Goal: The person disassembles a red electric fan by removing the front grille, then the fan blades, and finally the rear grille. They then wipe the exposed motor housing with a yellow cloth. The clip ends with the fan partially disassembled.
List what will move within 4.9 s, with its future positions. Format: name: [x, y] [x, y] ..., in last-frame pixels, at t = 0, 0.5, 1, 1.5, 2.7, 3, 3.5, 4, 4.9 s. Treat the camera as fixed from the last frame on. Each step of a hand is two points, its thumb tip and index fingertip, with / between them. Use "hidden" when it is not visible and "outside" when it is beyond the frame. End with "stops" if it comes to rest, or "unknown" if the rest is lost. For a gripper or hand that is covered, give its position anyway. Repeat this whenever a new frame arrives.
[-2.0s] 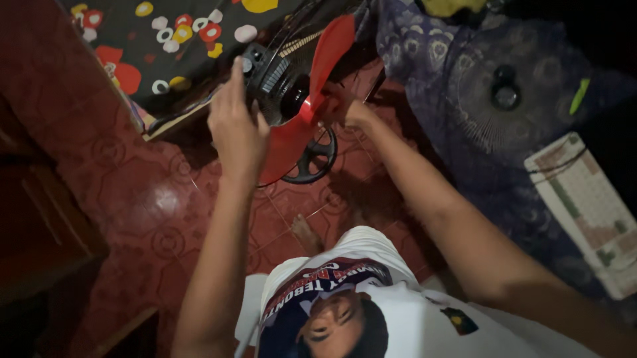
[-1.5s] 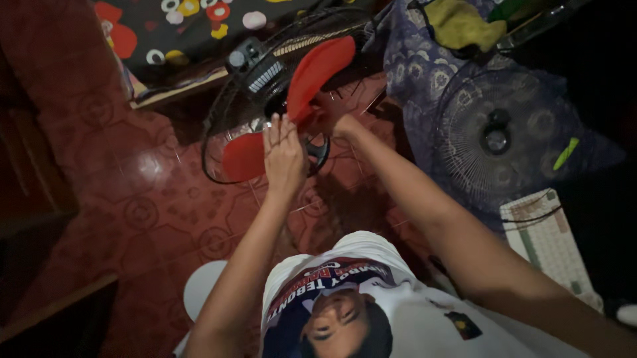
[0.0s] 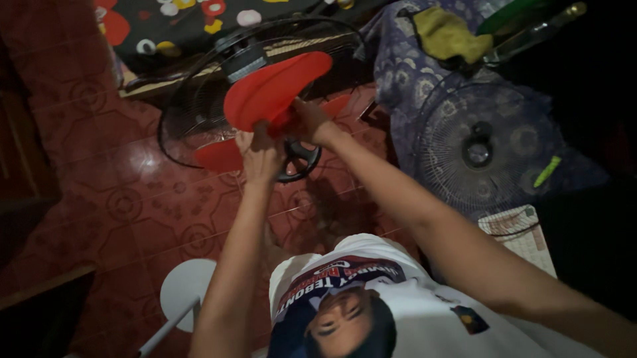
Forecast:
red three-blade fan propeller: [276, 117] [282, 116] [270, 116] [266, 122] [271, 118] [270, 123] [271, 126] [257, 121] [259, 126]
left hand: [282, 136]/[268, 121] [283, 139]/[272, 129] [228, 139]/[220, 128] [188, 74]/[182, 69] [182, 73]/[180, 67] [184, 69]/[180, 66] [181, 75]/[180, 65] [195, 70]/[186, 60] [216, 47]/[224, 44]
right hand: [284, 130]/[281, 102] [283, 128]/[280, 104] [285, 128]/[281, 98] [286, 125]/[283, 102] [287, 127]/[285, 106] [288, 127]/[284, 106] [292, 130]/[289, 111] [265, 118]/[299, 91] [288, 108]/[307, 105]

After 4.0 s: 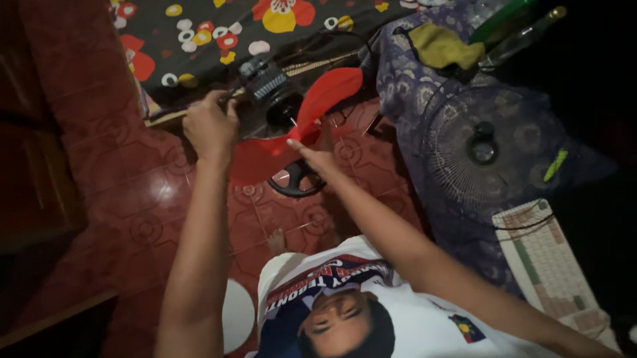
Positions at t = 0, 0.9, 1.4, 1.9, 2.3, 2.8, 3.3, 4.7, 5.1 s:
red three-blade fan propeller: [299, 134] [294, 142] [347, 213] [420, 216] [549, 173] [526, 168] [507, 165] [452, 155] [452, 155]
black stand fan with rear wire grille: [270, 85] [276, 98] [278, 103] [285, 114] [289, 103] [289, 103] [289, 103] [260, 93] [264, 92]
black grille lock nut: [285, 111] [285, 111] [285, 111] [285, 111] [285, 111] [285, 111] [285, 111] [298, 116] [296, 115]
left hand: [232, 103]/[225, 95] [249, 82]/[255, 79] [258, 74]/[262, 67] [292, 92]/[274, 43] [377, 89]/[380, 46] [388, 121]/[392, 91] [296, 85]/[293, 68] [259, 97]/[272, 61] [257, 99]/[273, 64]
right hand: [290, 141]/[318, 115] [308, 132]/[324, 128] [354, 195]/[365, 192] [423, 171]/[435, 175] [497, 145]/[538, 148] [478, 164]/[514, 154] [468, 143]/[501, 131] [300, 132]/[304, 133] [295, 133]/[297, 133]

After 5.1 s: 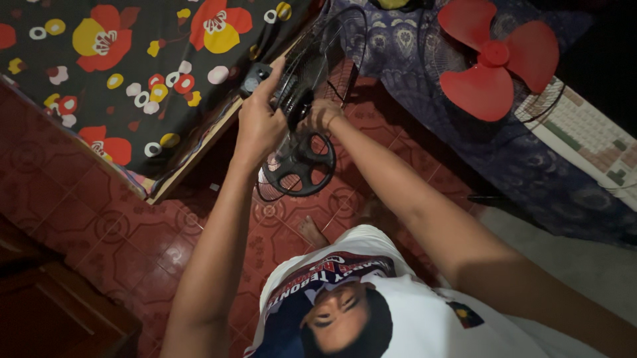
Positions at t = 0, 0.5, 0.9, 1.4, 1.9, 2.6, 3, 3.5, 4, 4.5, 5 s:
black grille lock nut: [302, 107] [298, 113] [299, 107] [298, 106] [296, 103] [301, 104] [298, 102] [299, 103] [306, 105] [304, 101] [303, 86]
left hand: [281, 102]/[280, 60] [274, 103]/[275, 52] [271, 104]/[274, 52] [272, 109]/[276, 56] [273, 104]/[275, 53] [284, 105]/[284, 59] [287, 101]/[284, 50] [288, 98]/[285, 49] [291, 96]/[282, 52] [245, 100]/[267, 62] [266, 99]/[284, 57]
right hand: [303, 127]/[304, 127] [301, 121]/[305, 116] [306, 100]/[315, 102] [307, 99]/[313, 101] [301, 102]/[320, 112] [302, 95]/[305, 95] [300, 92]/[301, 95] [295, 105]/[305, 95] [299, 129]/[312, 96] [302, 124]/[307, 95] [308, 116]/[306, 93]

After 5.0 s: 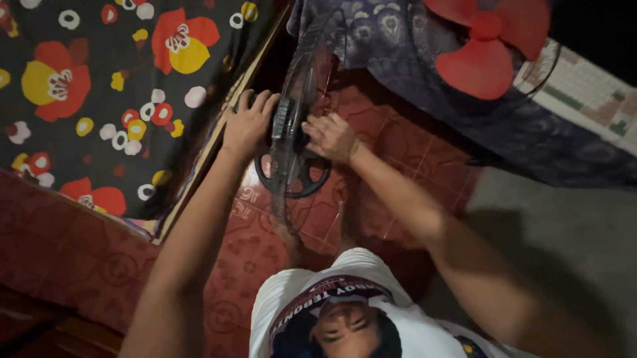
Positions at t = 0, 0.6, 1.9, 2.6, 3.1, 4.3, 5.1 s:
black stand fan with rear wire grille: [281, 118] [243, 97] [226, 68] [231, 71] [247, 78] [265, 99] [278, 108]
black grille lock nut: [304, 129] [272, 105] [260, 75] [266, 82] [281, 87] [292, 108] [302, 119]
left hand: [264, 139]/[275, 95] [234, 108]/[235, 75] [225, 109]/[216, 40] [231, 106]/[224, 40] [242, 98]/[239, 50] [251, 107]/[258, 79] [266, 117]/[271, 90]
right hand: [309, 146]/[305, 126] [280, 123]/[283, 90] [257, 100]/[270, 61] [263, 101]/[280, 73] [273, 101]/[290, 94] [296, 101]/[303, 121] [298, 130]/[301, 135]

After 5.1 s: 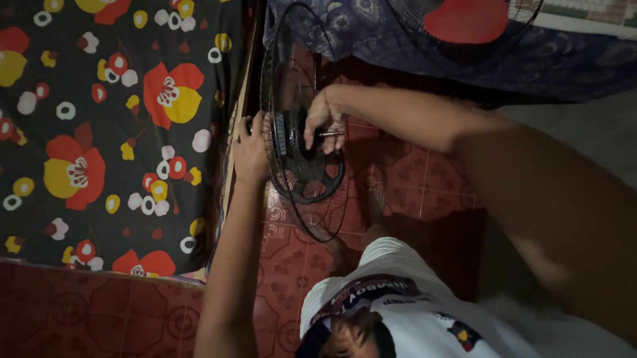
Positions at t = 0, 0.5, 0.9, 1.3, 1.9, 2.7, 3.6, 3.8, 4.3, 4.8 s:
black stand fan with rear wire grille: [280, 133] [275, 134] [276, 135] [281, 130] [278, 126] [273, 127] [279, 124] [279, 124] [281, 124] [281, 118]
black grille lock nut: [307, 134] [302, 136] [303, 137] [306, 133] [304, 125] [297, 130] [303, 126] [304, 127] [308, 125] [307, 119]
left hand: [272, 146]/[268, 118] [266, 144]/[258, 110] [266, 137]/[264, 112] [268, 123]/[264, 110] [274, 143]/[262, 112] [263, 127]/[262, 108] [278, 152]/[274, 107] stops
right hand: [307, 147]/[310, 150] [308, 154]/[316, 150] [308, 155]/[309, 155] [320, 141]/[317, 125] [310, 140]/[317, 124] [306, 125]/[301, 114] [308, 142]/[311, 143] [310, 146]/[311, 146] [315, 146]/[312, 134] [319, 119]/[310, 102]

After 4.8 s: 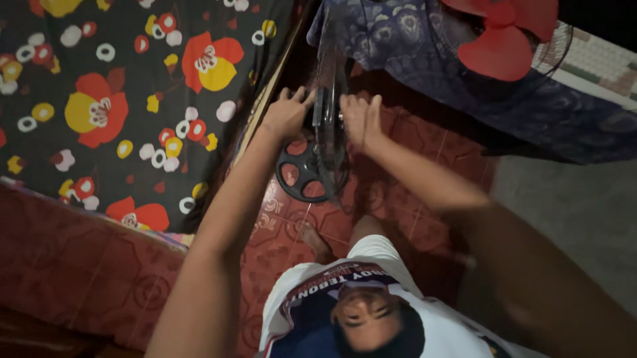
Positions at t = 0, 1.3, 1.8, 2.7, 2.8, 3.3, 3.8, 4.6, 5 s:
black stand fan with rear wire grille: [318, 107] [305, 118] [304, 115] [301, 115] stops
black grille lock nut: [340, 116] [329, 118] [325, 121] [325, 122] [325, 123] [324, 123] [324, 120] [326, 122] [326, 125]
left hand: [305, 142]/[315, 91] [303, 140]/[307, 101] [299, 140]/[302, 102] [289, 138]/[299, 102] [285, 139]/[299, 102] [284, 138]/[299, 102] [289, 139]/[296, 103] [285, 141]/[294, 103] [285, 144]/[295, 103]
right hand: [351, 119]/[347, 101] [328, 132]/[342, 120] [335, 137]/[337, 129] [335, 128]/[331, 106] [338, 126]/[329, 109] [325, 135]/[331, 116] [321, 123]/[331, 108] [327, 132]/[330, 109] [329, 136]/[328, 116]

